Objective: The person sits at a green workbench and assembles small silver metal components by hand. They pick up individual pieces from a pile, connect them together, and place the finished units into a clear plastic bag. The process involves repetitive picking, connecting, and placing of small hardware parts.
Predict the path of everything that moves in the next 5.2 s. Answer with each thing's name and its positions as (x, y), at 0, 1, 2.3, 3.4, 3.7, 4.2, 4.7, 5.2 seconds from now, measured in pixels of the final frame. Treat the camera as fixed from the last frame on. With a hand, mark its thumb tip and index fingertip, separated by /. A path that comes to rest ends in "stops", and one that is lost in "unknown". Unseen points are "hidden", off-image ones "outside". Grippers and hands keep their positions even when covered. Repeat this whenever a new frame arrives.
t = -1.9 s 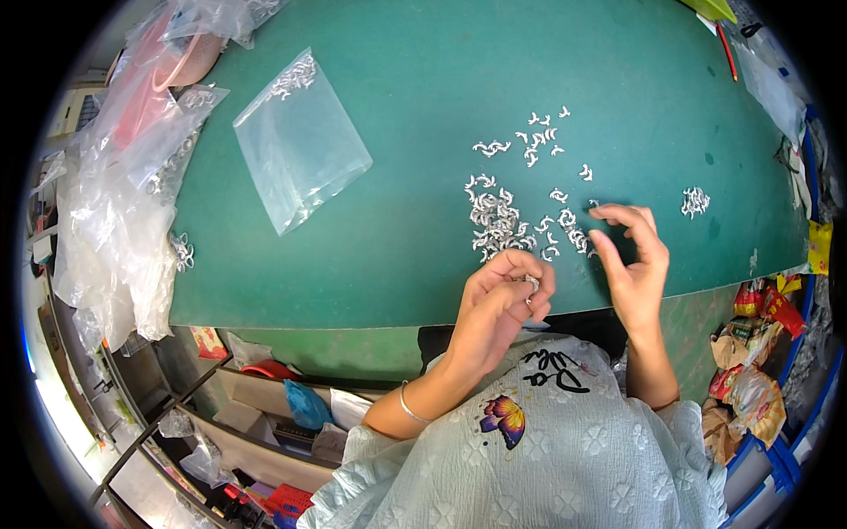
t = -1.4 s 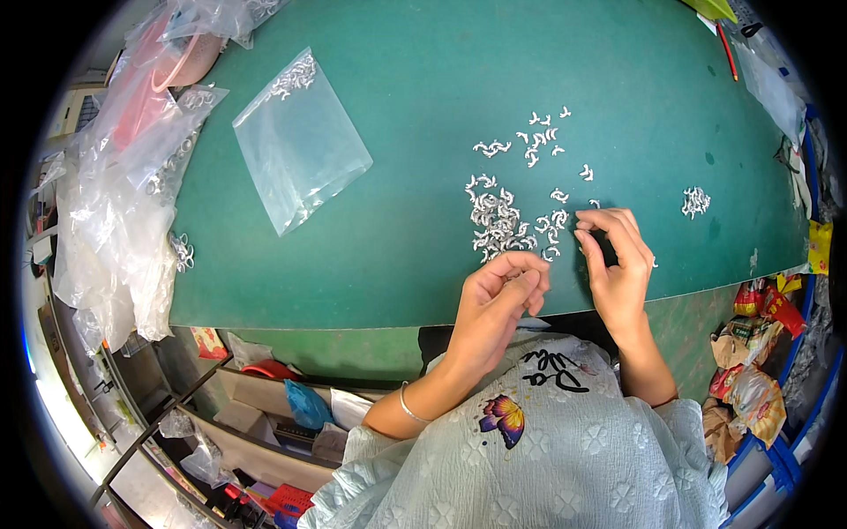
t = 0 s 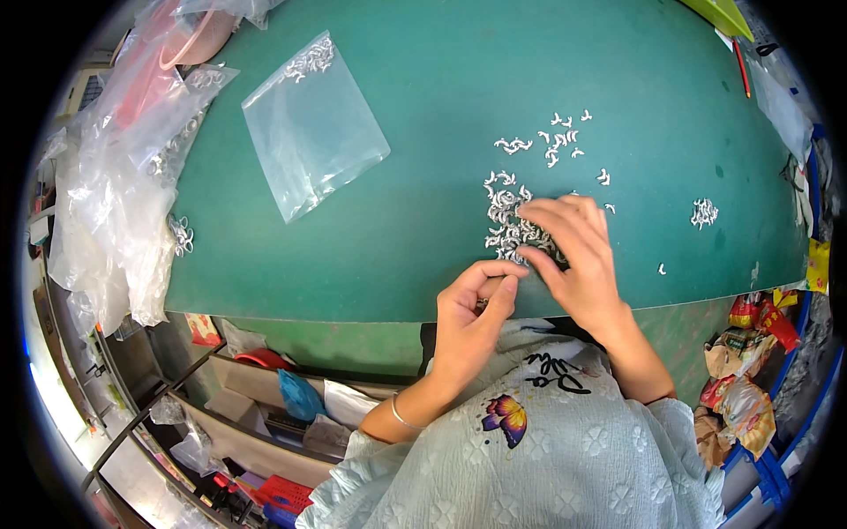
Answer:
handful of small silver metal pieces: (479, 305) (472, 308) (500, 297) (510, 295) (488, 284) (506, 285) (513, 292) (478, 286)
small curved silver piece: hidden (537, 245) (553, 291) hidden hidden hidden hidden hidden
small curved silver piece: hidden hidden hidden hidden (544, 247) (547, 280) (553, 292) (499, 281)
left hand: (512, 281)/(522, 273) (502, 279)/(510, 270) (539, 289)/(544, 286) (511, 272)/(520, 281) (510, 271)/(520, 271) (541, 290)/(542, 271) (540, 294)/(544, 284) (491, 283)/(498, 275)
right hand: (536, 237)/(533, 219) (548, 259)/(546, 239) (560, 292)/(561, 281) (573, 254)/(579, 231) (553, 256)/(553, 237) (555, 283)/(560, 267) (556, 296)/(570, 278) (530, 263)/(524, 228)

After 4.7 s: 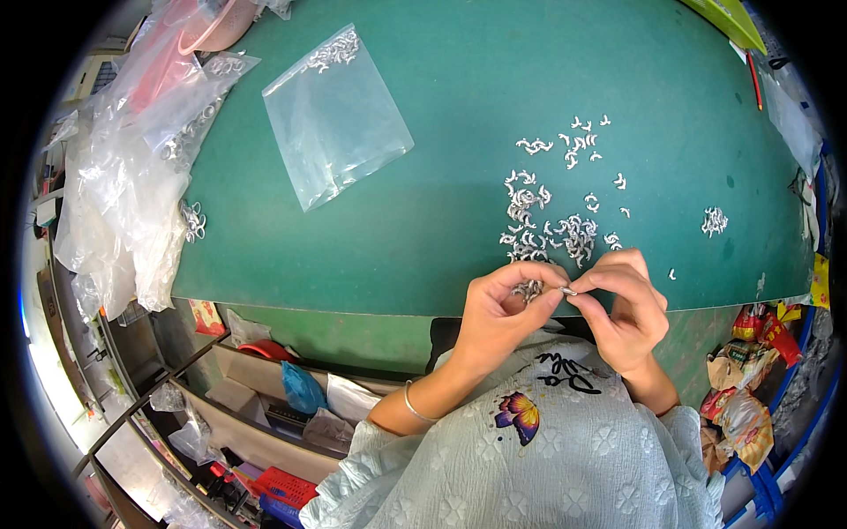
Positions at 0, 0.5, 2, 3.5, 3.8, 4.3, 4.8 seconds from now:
handful of small silver metal pieces: (528, 290) (495, 282) (496, 289) hidden hidden (498, 281) (501, 294)
small curved silver piece: (568, 291) (516, 278) hidden hidden hidden hidden hidden
small curved silver piece: hidden hidden hidden hidden (514, 204) (538, 268) (542, 283)
left hand: (555, 292)/(559, 283) (509, 280)/(515, 272) (526, 268)/(541, 264) (512, 273)/(531, 282) (511, 269)/(534, 276) (530, 274)/(538, 266) (543, 294)/(545, 273)
right hand: (571, 295)/(586, 278) (545, 262)/(541, 227) (552, 273)/(552, 246) (542, 224)/(540, 202) (527, 215)/(520, 196) (541, 275)/(547, 258) (554, 284)/(563, 253)

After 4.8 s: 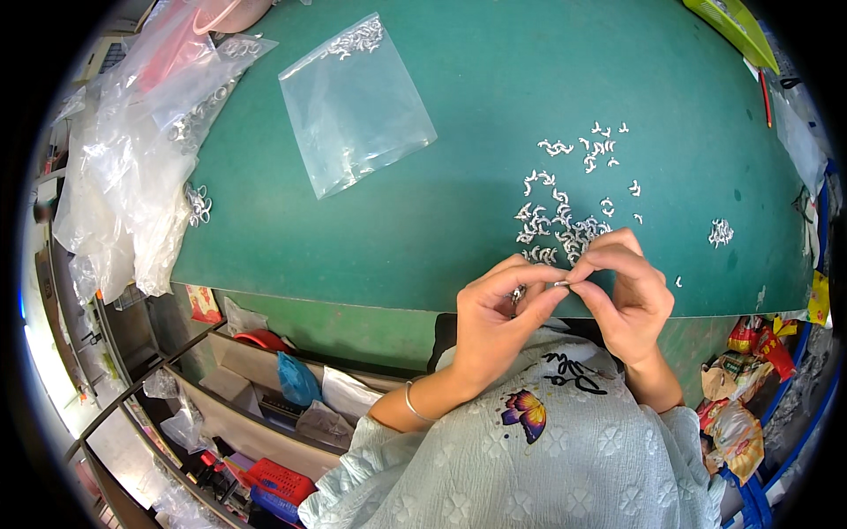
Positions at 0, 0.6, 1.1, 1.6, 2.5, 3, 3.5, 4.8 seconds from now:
handful of small silver metal pieces: (517, 292) (528, 276) hidden hidden (534, 307) hidden hidden (554, 306)
small curved silver piece: hidden hidden hidden hidden hidden (591, 247) (594, 242) (599, 302)
left hand: (559, 295)/(562, 274) (530, 263)/(549, 263) (517, 255)/(538, 255) (516, 258)/(532, 254) (536, 279)/(553, 266) (540, 287)/(559, 275) (547, 285)/(562, 272) (585, 306)/(589, 292)
right hand: (571, 285)/(583, 255) (584, 192)/(593, 140) (549, 226)/(547, 159) (565, 259)/(565, 190) (590, 286)/(603, 241) (596, 253)/(600, 245) (599, 252)/(603, 244) (606, 299)/(612, 290)

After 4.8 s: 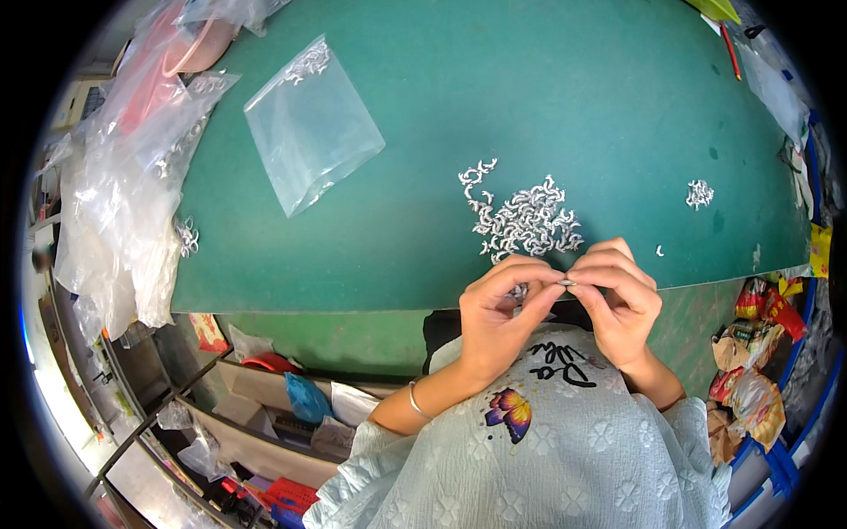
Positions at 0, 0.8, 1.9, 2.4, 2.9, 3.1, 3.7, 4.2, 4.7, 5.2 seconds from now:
handful of small silver metal pieces: (519, 292) (501, 284) (503, 284) (510, 280) (509, 288) (501, 283) (497, 289) (507, 288) (517, 287) (510, 287)
small curved silver piece: hidden hidden (555, 229) (560, 271) (554, 278) (633, 219) hidden hidden hidden hidden
small curved silver piece: hidden hidden hidden hidden hidden hidden (575, 224) (568, 275) (569, 278) (697, 198)
left hand: (553, 288)/(553, 273) (533, 275)/(539, 265) (534, 275)/(541, 266) (558, 286)/(550, 261) (555, 287)/(551, 267) (546, 284)/(542, 262) (533, 277)/(534, 263) (556, 286)/(559, 262) (562, 285)/(565, 271) (551, 285)/(551, 260)
right hand: (573, 277)/(576, 268) (566, 236)/(569, 218) (564, 230)/(566, 220) (569, 268)/(563, 257) (565, 280)/(563, 271) (642, 226)/(640, 222) (590, 235)/(589, 217) (574, 274)/(576, 269) (576, 286)/(580, 275) (694, 205)/(699, 198)

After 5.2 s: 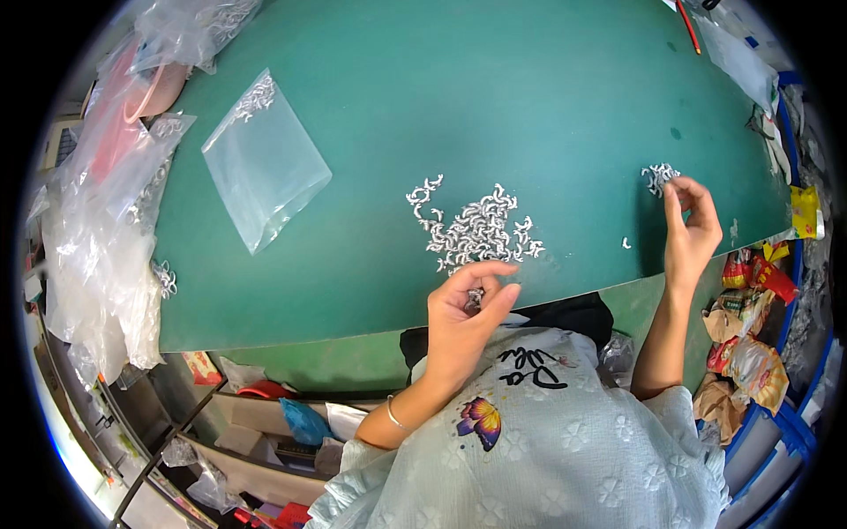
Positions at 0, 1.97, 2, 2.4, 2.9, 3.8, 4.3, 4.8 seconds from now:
small curved silver piece: hidden (526, 293) (528, 294) (666, 180) hidden hidden hidden hidden
small curved silver piece: hidden hidden hidden hidden (536, 234) (532, 282) (529, 290) hidden
left hand: (516, 292)/(512, 268) (524, 299)/(516, 285) (525, 300)/(517, 285) (513, 292)/(512, 274) (506, 290)/(508, 275) (520, 293)/(519, 277) (520, 294)/(517, 293) (491, 276)/(510, 273)
right hand: (662, 192)/(667, 184) (532, 302)/(533, 286) (533, 301)/(534, 287) (672, 186)/(672, 181) (546, 241)/(549, 227) (537, 286)/(539, 273) (538, 286)/(538, 270) (550, 219)/(555, 210)

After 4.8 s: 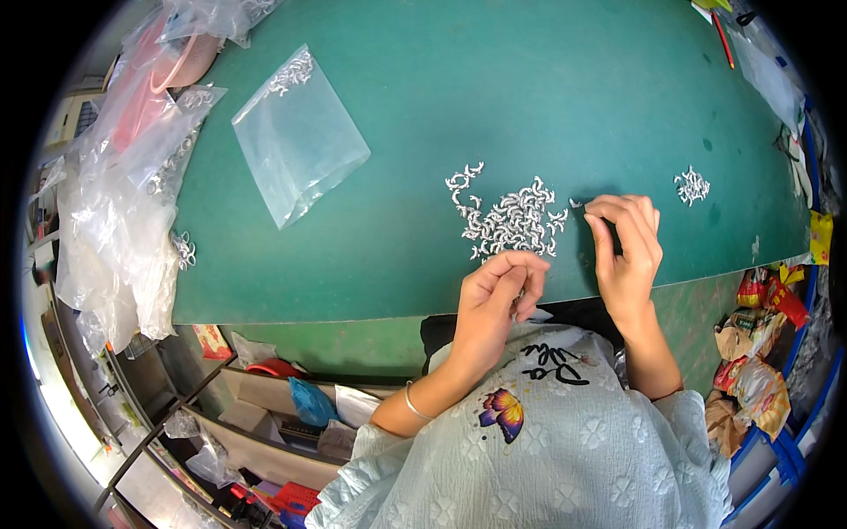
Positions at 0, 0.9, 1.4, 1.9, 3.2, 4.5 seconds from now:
small curved silver piece: (574, 204) (572, 206) (571, 212) (559, 271) hidden hidden
small curved silver piece: hidden hidden hidden hidden (570, 227) (555, 277)
left hand: (524, 268)/(543, 266) (543, 268)/(556, 272) (542, 268)/(555, 269) (561, 290)/(550, 264) (520, 266)/(539, 260) (543, 282)/(547, 278)
right hand: (585, 216)/(591, 207) (579, 213)/(582, 202) (578, 217)/(584, 207) (568, 268)/(560, 258) (580, 226)/(584, 214) (571, 272)/(575, 255)

